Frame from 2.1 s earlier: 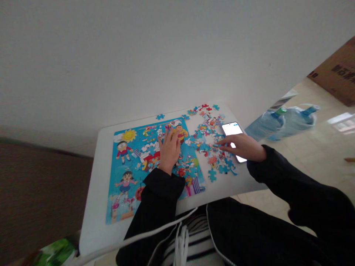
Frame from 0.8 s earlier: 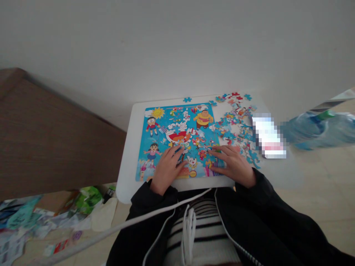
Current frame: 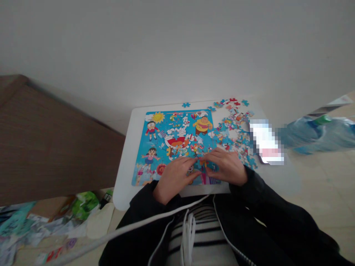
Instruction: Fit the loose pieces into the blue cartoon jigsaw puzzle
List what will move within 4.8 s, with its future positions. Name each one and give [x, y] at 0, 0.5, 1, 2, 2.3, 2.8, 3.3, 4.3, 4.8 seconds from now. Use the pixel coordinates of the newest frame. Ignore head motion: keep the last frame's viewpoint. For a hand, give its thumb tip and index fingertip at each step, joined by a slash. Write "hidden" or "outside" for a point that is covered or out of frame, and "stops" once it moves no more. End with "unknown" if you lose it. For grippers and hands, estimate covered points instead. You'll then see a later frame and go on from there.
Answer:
orange-yellow jigsaw piece: [202, 161] [199, 124] [198, 124] [199, 127] [199, 127] [199, 127] [199, 127] hidden hidden
left hand: [201, 172]/[199, 160] [197, 132]/[199, 129] [198, 133]/[198, 127] [197, 135]/[196, 127] [198, 134]/[196, 126] [198, 136]/[196, 128] [198, 135]/[197, 127] [183, 170]/[182, 155] [179, 175]/[177, 161]
right hand: [207, 167]/[202, 162] [197, 128]/[196, 120] [199, 125]/[196, 122] [216, 134]/[207, 132] [238, 128]/[228, 124] [237, 132]/[229, 128] [260, 132]/[254, 127] [194, 128]/[190, 126] [188, 137]/[184, 137]

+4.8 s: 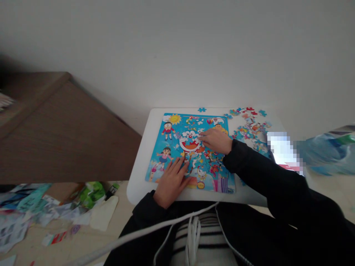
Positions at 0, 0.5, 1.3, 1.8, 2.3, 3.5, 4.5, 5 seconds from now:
purple striped jigsaw piece: hidden hidden [180, 136] [177, 138] [218, 177] [226, 182] stops
left hand: [190, 178]/[189, 163] [180, 163]/[180, 152] [180, 138]/[180, 134] [178, 140]/[177, 136] [224, 180]/[219, 173] [226, 185]/[223, 181] [174, 174]/[178, 184] [199, 166]/[199, 155]
right hand: [202, 141]/[198, 140] [215, 136]/[211, 134] [230, 175]/[225, 173] [228, 166]/[222, 162] [224, 181]/[218, 171] [231, 185]/[228, 182] [234, 181]/[247, 196] [234, 181]/[246, 196]

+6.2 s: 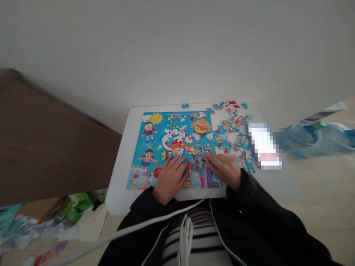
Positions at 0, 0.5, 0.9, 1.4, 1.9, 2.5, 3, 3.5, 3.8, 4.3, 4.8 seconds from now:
white and blue patterned jigsaw piece: hidden hidden hidden hidden hidden hidden [244, 120] [238, 122] [227, 122] [226, 124] hidden
left hand: [188, 171]/[188, 166] [191, 171]/[190, 166] [194, 173]/[195, 169] [197, 176]/[200, 167] [202, 184]/[199, 159] stops
right hand: [207, 160]/[203, 154] [233, 172]/[227, 161] [229, 177]/[225, 169] [257, 159]/[267, 145] [257, 154]/[282, 135] [257, 160]/[277, 143] [252, 121]/[249, 119] [234, 125]/[231, 120] [225, 124]/[223, 120] [225, 125]/[223, 120] [240, 160]/[231, 153]

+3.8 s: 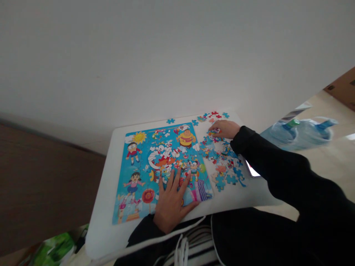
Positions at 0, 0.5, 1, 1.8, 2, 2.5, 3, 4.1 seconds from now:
yellow and blue jigsaw piece: hidden hidden hidden [215, 150] [210, 153] [197, 139] [192, 141] [192, 142]
left hand: [197, 201]/[191, 174] [198, 201]/[190, 174] [196, 198]/[187, 173] [193, 194]/[185, 171] [195, 179]/[190, 161] [194, 171]/[186, 167] [196, 160]/[192, 146] [196, 158]/[192, 145]
right hand: [212, 135]/[209, 131] [212, 136]/[209, 131] [229, 170]/[221, 164] [214, 158]/[212, 148] [211, 158]/[207, 149] [199, 141]/[196, 138] [195, 145]/[193, 139] [214, 139]/[209, 136]

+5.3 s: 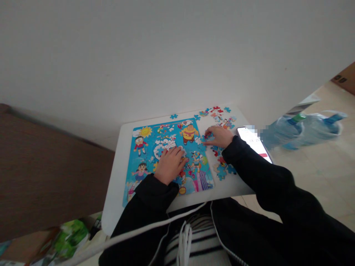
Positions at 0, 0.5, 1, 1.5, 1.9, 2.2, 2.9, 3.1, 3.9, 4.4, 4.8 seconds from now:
red and blue jigsaw piece: [208, 137] [204, 139] [185, 124] [181, 126] [182, 126] [182, 127] [181, 125] [181, 125] hidden hidden hidden
red multicolored jigsaw piece: hidden hidden hidden hidden hidden hidden hidden [216, 144] [206, 118] [191, 116] [188, 116]
left hand: [186, 159]/[185, 154] [188, 159]/[184, 160] [178, 145]/[175, 141] [183, 141]/[181, 131] [183, 142]/[182, 132] [184, 142]/[182, 133] [184, 138]/[181, 133] [183, 139]/[182, 132] [188, 137]/[186, 130] stops
right hand: [204, 143]/[206, 136] [196, 147]/[203, 142] [183, 131]/[180, 124] [187, 129]/[183, 128] [187, 130]/[182, 129] [184, 133]/[183, 131] [213, 142]/[210, 140] [213, 150]/[214, 144] [201, 125]/[200, 124] [187, 120]/[184, 120] [186, 120]/[183, 119]

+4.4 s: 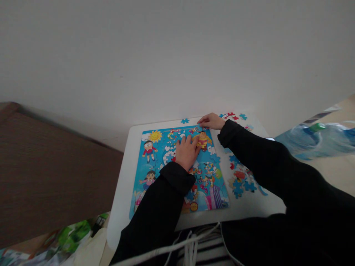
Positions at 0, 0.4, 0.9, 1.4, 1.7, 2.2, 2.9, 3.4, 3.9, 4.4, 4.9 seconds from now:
red multicolored jigsaw piece: [204, 122] [201, 122] [211, 133] [219, 158] hidden hidden hidden hidden hidden hidden hidden
left hand: [200, 145]/[199, 137] [201, 146]/[199, 137] [202, 146]/[199, 137] [201, 146]/[198, 136] [202, 146]/[200, 134] [214, 183]/[215, 170] [214, 179]/[212, 168] [215, 185]/[213, 179] [227, 180]/[226, 165] [232, 167]/[227, 150] [227, 181]/[224, 165]
right hand: [200, 126]/[196, 125] [199, 126]/[195, 124] [207, 138]/[203, 136] [216, 161]/[211, 160] [225, 167]/[219, 160] [243, 164]/[240, 156] [245, 166]/[242, 163] [250, 156]/[246, 153] [241, 159]/[235, 154] [242, 147]/[234, 144] [245, 130]/[241, 125]

